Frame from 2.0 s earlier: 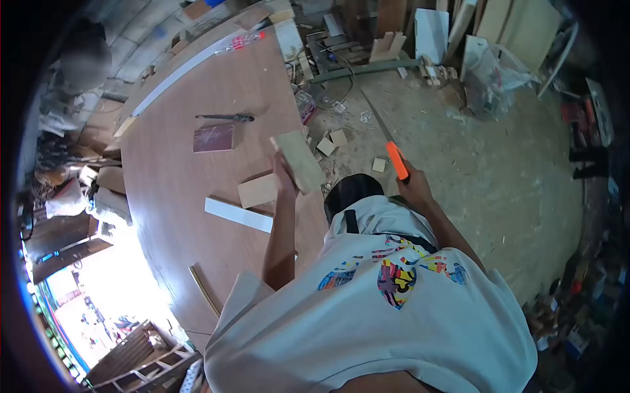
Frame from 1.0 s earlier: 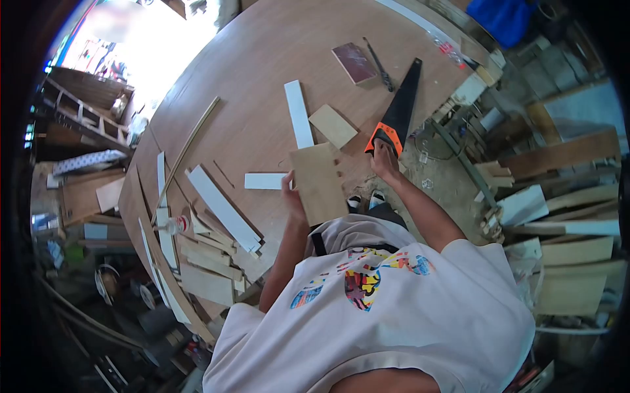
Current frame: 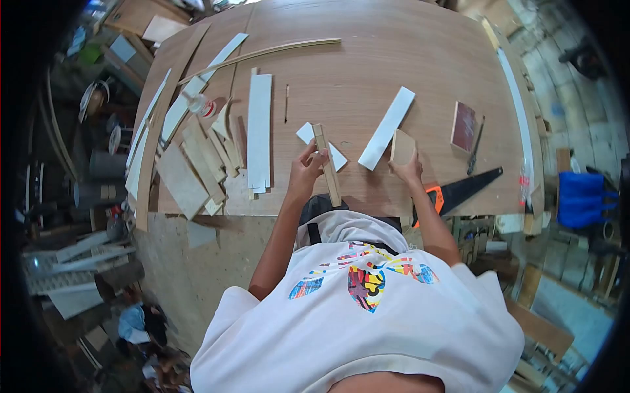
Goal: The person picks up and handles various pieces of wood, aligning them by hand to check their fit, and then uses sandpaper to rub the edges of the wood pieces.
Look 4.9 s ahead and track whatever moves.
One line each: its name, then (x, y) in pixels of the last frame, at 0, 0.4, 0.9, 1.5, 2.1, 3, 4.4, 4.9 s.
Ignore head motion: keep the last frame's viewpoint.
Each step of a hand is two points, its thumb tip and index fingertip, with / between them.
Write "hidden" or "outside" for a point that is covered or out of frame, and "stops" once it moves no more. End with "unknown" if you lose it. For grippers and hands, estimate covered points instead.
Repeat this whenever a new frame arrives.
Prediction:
rectangular plywood block: (327, 165) (332, 165) (327, 163) (329, 162) (330, 164) (330, 161) (320, 164) (304, 169)
pale plywood block: (403, 149) (343, 163) (334, 160) (335, 160) (334, 162) (330, 161) (312, 157) (290, 152)
left hand: (325, 150)/(318, 140) (334, 153)/(322, 135) (328, 149)/(314, 132) (330, 150)/(320, 134) (331, 152)/(320, 135) (327, 146)/(333, 147) (340, 192)/(307, 131) (310, 173)/(317, 141)
right hand: (389, 166)/(414, 148) (347, 197)/(347, 144) (338, 189)/(340, 141) (338, 185)/(342, 142) (338, 190)/(342, 144) (334, 176)/(342, 146) (342, 216)/(344, 154) (327, 207)/(331, 144)

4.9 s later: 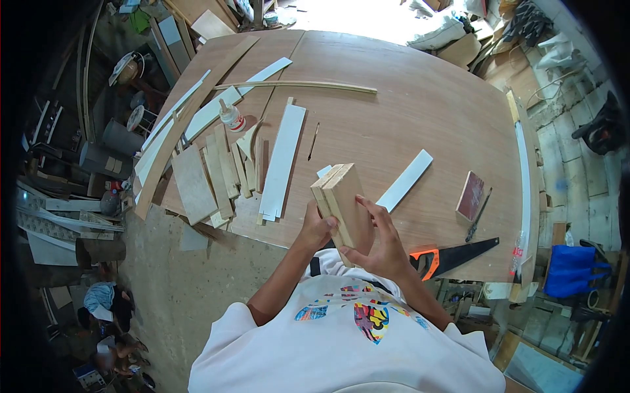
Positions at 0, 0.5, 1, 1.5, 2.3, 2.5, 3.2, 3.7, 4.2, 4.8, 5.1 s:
rectangular plywood block: (330, 213) (337, 216) (359, 222) (363, 220) (293, 203) (295, 206) (308, 234) (373, 227) (395, 229) (379, 202) (372, 215)
pale plywood block: (350, 208) (351, 217) (374, 224) (381, 222) (433, 221) (420, 215) (432, 210) stops
sanding block with maroon sandpaper: (471, 196) (471, 196) (471, 196) (471, 196) (471, 196) (471, 196) (478, 191) (471, 199) (466, 227) (431, 219) (416, 179)
left hand: (338, 220)/(344, 189) (344, 222)/(345, 193) (358, 253)/(357, 188) (362, 248)/(363, 185) (270, 187)/(309, 177) (269, 194)/(299, 181) (288, 222)/(306, 211) (357, 208)/(376, 203) (387, 223)/(403, 209) (356, 173)/(397, 190) (363, 168)/(385, 173)
right hand: (343, 253)/(361, 197) (349, 248)/(368, 193) (364, 249)/(377, 190) (367, 247)/(380, 193) (438, 230)/(450, 235) (408, 232)/(435, 223) (454, 204)/(476, 203) (457, 219)/(436, 206) (440, 242)/(430, 222) (413, 224)/(415, 198) (390, 201)/(414, 165)

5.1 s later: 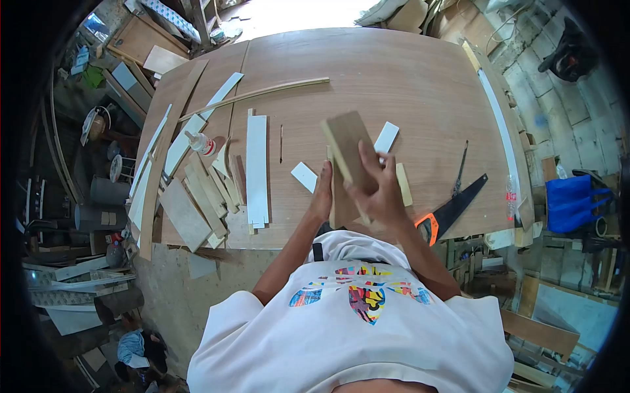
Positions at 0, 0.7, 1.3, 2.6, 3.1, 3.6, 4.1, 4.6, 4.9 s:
rectangular plywood block: (341, 199) (338, 183) (336, 185) (402, 182) (422, 187) (422, 194) (381, 186) (390, 218) (386, 213)
sanding block with maroon sandpaper: (352, 160) (352, 148) (397, 163) (447, 192) (449, 186) (445, 176) (462, 175) (447, 181) (437, 172)
left hand: (318, 159)/(344, 157) (325, 145)/(344, 150) (311, 156)/(351, 159) (409, 207)/(396, 164) (424, 213)/(417, 173) (421, 215)/(413, 173) (369, 166)/(389, 166) (377, 173)/(387, 169) (369, 168)/(378, 159)
right hand: (349, 184)/(364, 144) (344, 166)/(363, 132) (390, 154)/(390, 144) (442, 177)/(412, 186) (451, 169)/(425, 169) (447, 165)/(422, 168) (451, 183)/(437, 160) (415, 217)/(430, 173) (404, 209)/(416, 163)

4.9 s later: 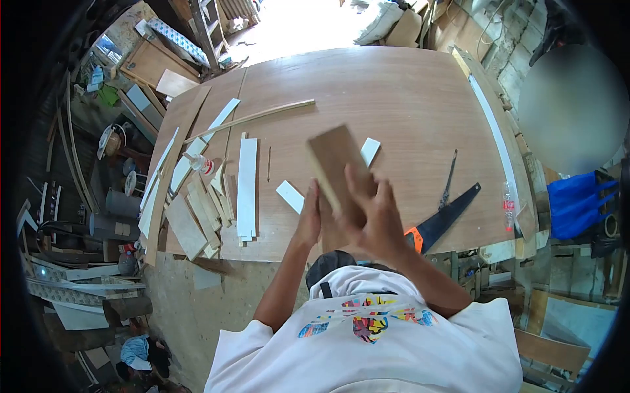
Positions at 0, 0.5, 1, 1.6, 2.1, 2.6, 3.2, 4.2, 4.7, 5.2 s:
rectangular plywood block: (331, 222) (330, 214) (324, 218) (307, 224) (279, 208) (288, 212) (273, 198) (274, 213) (261, 204) (265, 201)
sanding block with maroon sandpaper: (344, 175) (386, 161) (386, 175) (298, 134) (323, 173) (317, 162) (321, 164) (296, 165) (342, 180) (326, 171)
left hand: (306, 180)/(326, 172) (296, 189)/(343, 183) (317, 217)/(337, 194) (305, 234)/(326, 212) (261, 174)/(304, 180) (273, 172)/(314, 182) (255, 163)/(297, 172) (258, 174)/(299, 183) (240, 175)/(279, 178) (243, 172)/(287, 175)
right hand: (337, 217)/(345, 171) (385, 174)/(395, 143) (370, 207)/(386, 161) (296, 184)/(318, 119) (338, 222)/(322, 175) (332, 212)/(316, 164) (334, 213)/(318, 165) (315, 218)/(295, 166) (353, 221)/(341, 178) (333, 227)/(329, 174)

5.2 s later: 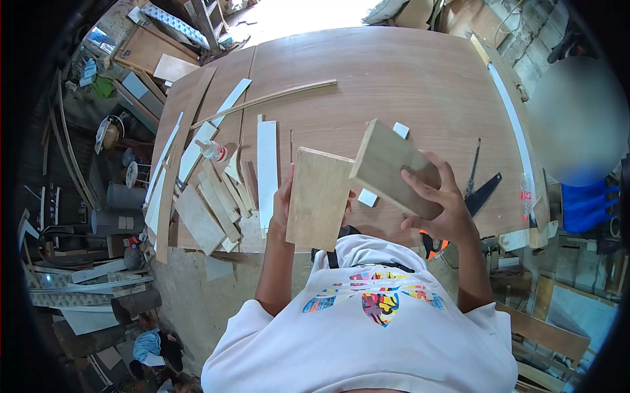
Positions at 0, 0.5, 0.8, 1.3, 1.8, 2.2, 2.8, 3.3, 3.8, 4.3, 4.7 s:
rectangular plywood block: (320, 199) (331, 208) (335, 201) (360, 200) (337, 194) (354, 203) (347, 168) (347, 154) (326, 177) (363, 194) (376, 194)
sanding block with maroon sandpaper: (397, 170) (376, 163) (378, 162) (366, 127) (417, 136) (378, 121) (402, 167) (379, 165) (424, 190) (418, 200) (427, 205)
left hand: (291, 166)/(344, 170) (315, 171)/(357, 179) (311, 163)/(358, 174) (337, 165)/(373, 156) (301, 162)/(358, 157) (319, 171)/(370, 174) (361, 198)/(337, 147) (359, 184)/(326, 130) (290, 147)/(339, 139) (327, 185)/(368, 165) (368, 176)/(374, 166)
right hand: (401, 229)/(404, 174) (388, 214)/(377, 169) (382, 217)/(379, 165) (360, 166)/(380, 121) (413, 149)/(425, 114) (378, 165)/(415, 106) (413, 185)/(411, 155) (381, 181)/(391, 151) (424, 189)/(433, 175) (415, 203)/(423, 185) (426, 206)/(432, 186)

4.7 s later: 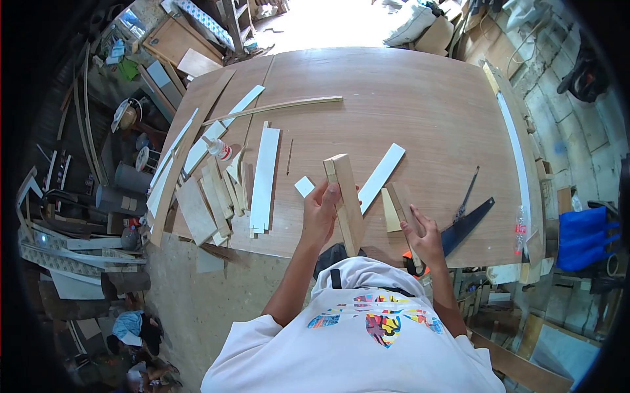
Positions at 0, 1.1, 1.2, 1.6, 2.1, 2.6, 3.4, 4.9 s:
rectangular plywood block: (345, 203) (347, 211) (355, 238) (363, 236) (348, 232) (343, 233) (371, 221) (352, 190)
sanding block with maroon sandpaper: (405, 224) (402, 215) (390, 205) (390, 196) (390, 204) (413, 221) (407, 220) (407, 211)
left hand: (335, 184)/(348, 178) (355, 205)/(361, 200) (369, 216)/(373, 206) (376, 230)/(374, 207) (371, 221)/(370, 203) (353, 217)/(360, 213) (390, 245)/(355, 187) (379, 198)/(341, 158)
right hand: (402, 225)/(413, 206) (409, 247)/(413, 208) (394, 240)/(402, 195) (394, 222)/(395, 183) (393, 226)/(398, 189) (413, 239)/(417, 206) (407, 238)/(417, 196) (406, 238)/(417, 192)

